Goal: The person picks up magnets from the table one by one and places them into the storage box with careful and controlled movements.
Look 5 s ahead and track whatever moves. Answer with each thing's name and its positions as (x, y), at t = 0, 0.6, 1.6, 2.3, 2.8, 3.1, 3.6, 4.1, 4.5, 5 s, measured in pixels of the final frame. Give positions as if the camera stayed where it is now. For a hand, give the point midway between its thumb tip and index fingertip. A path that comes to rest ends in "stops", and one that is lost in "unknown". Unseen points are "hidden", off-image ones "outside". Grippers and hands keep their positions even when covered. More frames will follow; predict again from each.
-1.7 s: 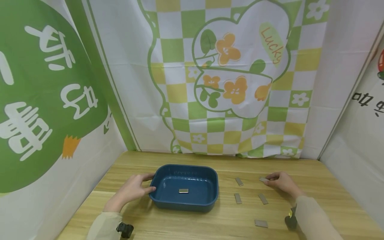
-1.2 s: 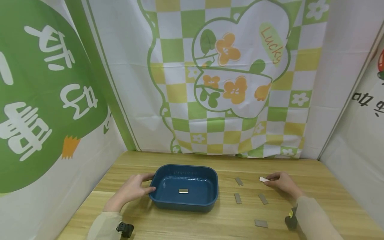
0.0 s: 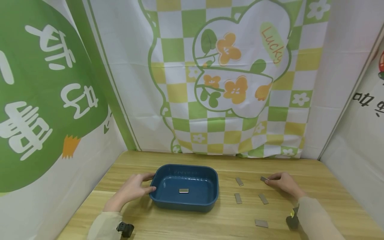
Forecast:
small rectangular metal magnet: (265, 179) (265, 179) (266, 179) (266, 178) (265, 177) (264, 176) (261, 174) (256, 172) (253, 172) (246, 171)
right hand: (260, 179) (260, 179) (261, 178) (261, 177) (260, 177) (259, 176) (256, 173) (252, 171) (248, 170) (243, 170)

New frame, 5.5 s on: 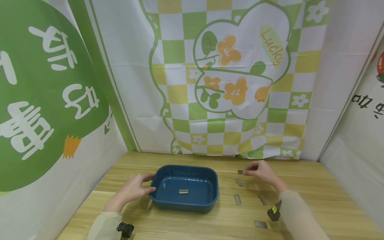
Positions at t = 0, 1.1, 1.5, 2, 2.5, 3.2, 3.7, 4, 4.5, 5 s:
small rectangular metal magnet: (241, 172) (231, 171) (227, 171) (222, 171) (217, 170) (210, 169) (205, 169) (203, 170) (199, 170) (196, 170)
right hand: (238, 171) (228, 170) (224, 169) (219, 170) (214, 170) (206, 169) (202, 168) (200, 168) (196, 168) (193, 168)

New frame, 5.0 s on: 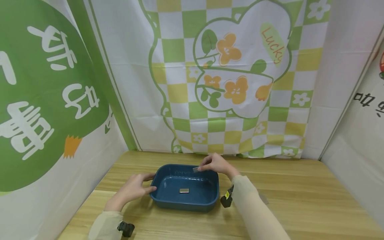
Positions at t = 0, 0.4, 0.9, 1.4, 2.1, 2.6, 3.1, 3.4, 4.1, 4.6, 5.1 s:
small rectangular metal magnet: (196, 169) (193, 169) (191, 169) (188, 168) (190, 171) (188, 189) stops
right hand: (193, 167) (191, 168) (187, 167) (185, 166) (187, 170) (190, 171) (192, 167) (194, 167) (199, 168) (204, 169) (209, 170)

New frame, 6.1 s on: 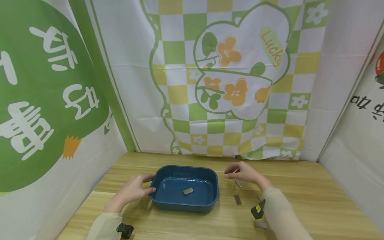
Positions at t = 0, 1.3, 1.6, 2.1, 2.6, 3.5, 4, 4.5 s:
right hand: (219, 173) (235, 177) (239, 178) (243, 181) (248, 186) (253, 192) (254, 195) (254, 196)

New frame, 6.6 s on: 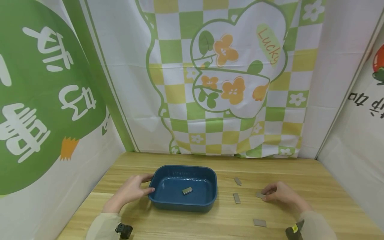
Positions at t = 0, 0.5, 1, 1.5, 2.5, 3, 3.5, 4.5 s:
small rectangular metal magnet: (261, 196) (260, 196) (260, 196) (261, 196) (261, 196) (261, 196) (261, 195) (257, 188)
right hand: (256, 194) (256, 194) (256, 194) (256, 194) (257, 195) (257, 194) (258, 192) (254, 186)

